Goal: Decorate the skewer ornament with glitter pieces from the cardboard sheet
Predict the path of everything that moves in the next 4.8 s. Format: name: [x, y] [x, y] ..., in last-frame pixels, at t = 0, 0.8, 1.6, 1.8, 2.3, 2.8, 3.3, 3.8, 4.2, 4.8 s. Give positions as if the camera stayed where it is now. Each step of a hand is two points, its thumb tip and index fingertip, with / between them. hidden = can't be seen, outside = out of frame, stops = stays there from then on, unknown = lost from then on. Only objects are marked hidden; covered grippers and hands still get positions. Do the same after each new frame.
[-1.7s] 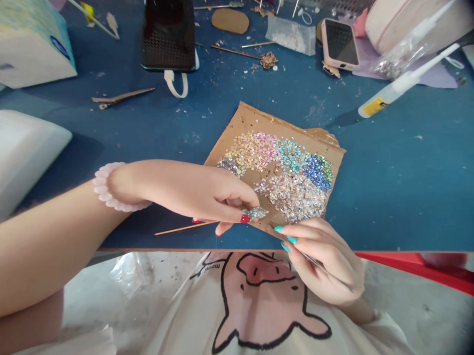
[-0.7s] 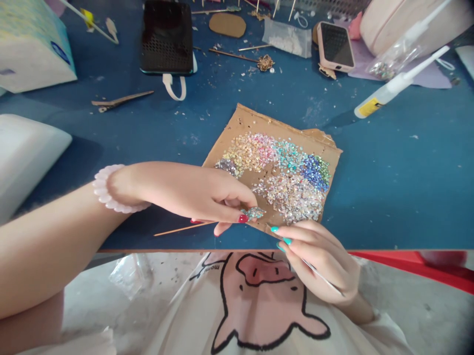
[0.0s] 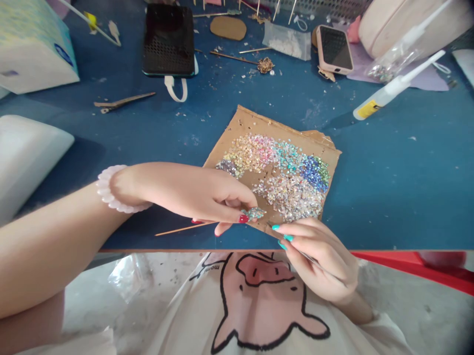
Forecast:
metal tweezers: [310, 258] [304, 263] [339, 238] [324, 209] [336, 164] [332, 161] [326, 160] [334, 155] stops
right hand: [286, 244]/[286, 251] [283, 249]/[280, 250] [308, 237]/[308, 235] [307, 219]/[306, 219] [311, 173]/[307, 166] [310, 166]/[306, 170] [307, 165]/[301, 168] [314, 159]/[309, 165] stops

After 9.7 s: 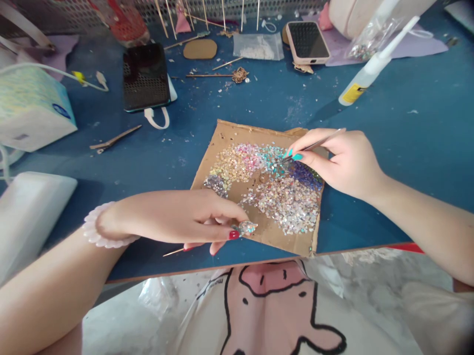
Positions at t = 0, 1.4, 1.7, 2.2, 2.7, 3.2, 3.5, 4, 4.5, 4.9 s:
metal tweezers: [312, 146] [301, 144] [302, 143] [303, 142] [314, 183] [305, 219] stops
right hand: [295, 152]/[290, 159] [287, 149]/[283, 157] [286, 148]/[283, 156] [286, 148]/[285, 157] [290, 191]/[287, 196] [285, 226]/[282, 229] [281, 229]/[282, 229] [283, 227]/[282, 229] [284, 228]/[284, 230] [286, 228]/[284, 232]

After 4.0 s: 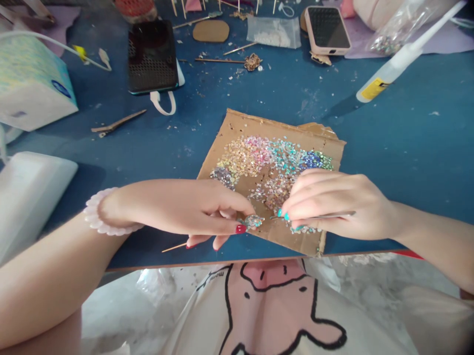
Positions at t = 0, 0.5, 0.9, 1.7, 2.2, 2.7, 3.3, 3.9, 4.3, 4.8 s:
wooden skewer with glittery ornament: [253, 222] [251, 221] [250, 221] [251, 221] [251, 220] [251, 221] [254, 223] [254, 222] [266, 196] [267, 191]
metal tweezers: [315, 217] [314, 218] [315, 219] [315, 217] [314, 219] [321, 219] [322, 229] [328, 224] [353, 154] [328, 167]
left hand: [236, 232]/[225, 242] [237, 232]/[226, 241] [236, 231]/[222, 240] [235, 231]/[225, 239] [236, 232]/[223, 240] [238, 232]/[226, 240] [242, 234]/[232, 244] [241, 233]/[232, 245] [262, 209]/[266, 215] [271, 206]/[266, 211]
right hand: [293, 225]/[293, 227] [295, 226]/[294, 229] [298, 227]/[295, 230] [294, 224]/[292, 227] [295, 224]/[292, 228] [302, 228]/[294, 230] [302, 230]/[289, 241] [299, 230]/[291, 236] [330, 165]/[323, 160] [311, 167]/[306, 165]

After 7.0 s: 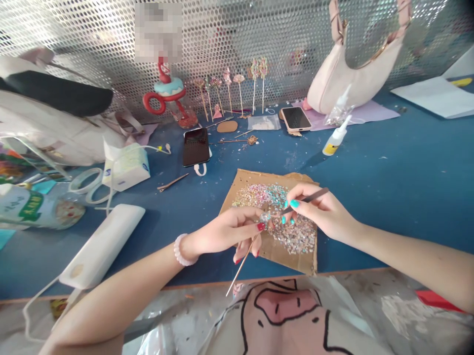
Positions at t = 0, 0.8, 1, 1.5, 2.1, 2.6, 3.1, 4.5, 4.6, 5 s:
wooden skewer with glittery ornament: [265, 218] [266, 220] [265, 218] [260, 213] hidden hidden [250, 215] [255, 219] stops
metal tweezers: [302, 201] [302, 202] [302, 202] [302, 199] [299, 205] [296, 207] [294, 216] [286, 224] [286, 224] [288, 234]
left hand: [270, 225]/[266, 231] [267, 228]/[263, 237] [265, 227]/[261, 239] [257, 221]/[248, 235] [246, 217]/[251, 211] [227, 217]/[244, 215] [246, 218]/[249, 219] [248, 221]/[251, 229] [248, 221]/[251, 229] [250, 225]/[246, 237]
right hand: [289, 202]/[289, 208] [288, 203]/[289, 209] [288, 203]/[289, 207] [288, 200]/[287, 205] [286, 209]/[285, 213] [285, 211]/[283, 214] [283, 218]/[276, 219] [274, 226]/[267, 226] [274, 226]/[267, 226] [280, 233]/[270, 231]

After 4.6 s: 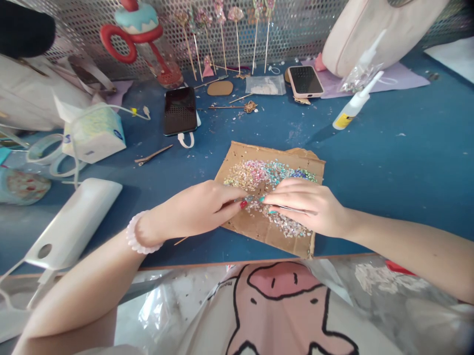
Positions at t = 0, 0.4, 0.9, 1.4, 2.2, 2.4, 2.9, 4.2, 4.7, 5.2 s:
wooden skewer with glittery ornament: [250, 200] [250, 204] [249, 206] [250, 207] [250, 210] [251, 214] [252, 217] [258, 203] [260, 206] [260, 209]
metal tweezers: [285, 207] [287, 218] [288, 222] [287, 224] [288, 229] [290, 230] [290, 230] [315, 215] [315, 213] [313, 217]
left hand: [241, 202]/[245, 210] [243, 206]/[238, 219] [245, 208]/[231, 223] [247, 210]/[230, 222] [246, 214]/[226, 229] [243, 216]/[225, 231] [245, 218]/[227, 232] [249, 215]/[253, 222] [252, 218]/[262, 222] [253, 218]/[266, 221]
right hand: [271, 209]/[263, 208] [277, 216]/[266, 214] [279, 217]/[266, 217] [280, 220]/[267, 218] [279, 223]/[269, 221] [281, 225]/[272, 225] [284, 231]/[274, 231] [292, 217]/[280, 213] [290, 212]/[282, 210] [291, 214]/[279, 213]

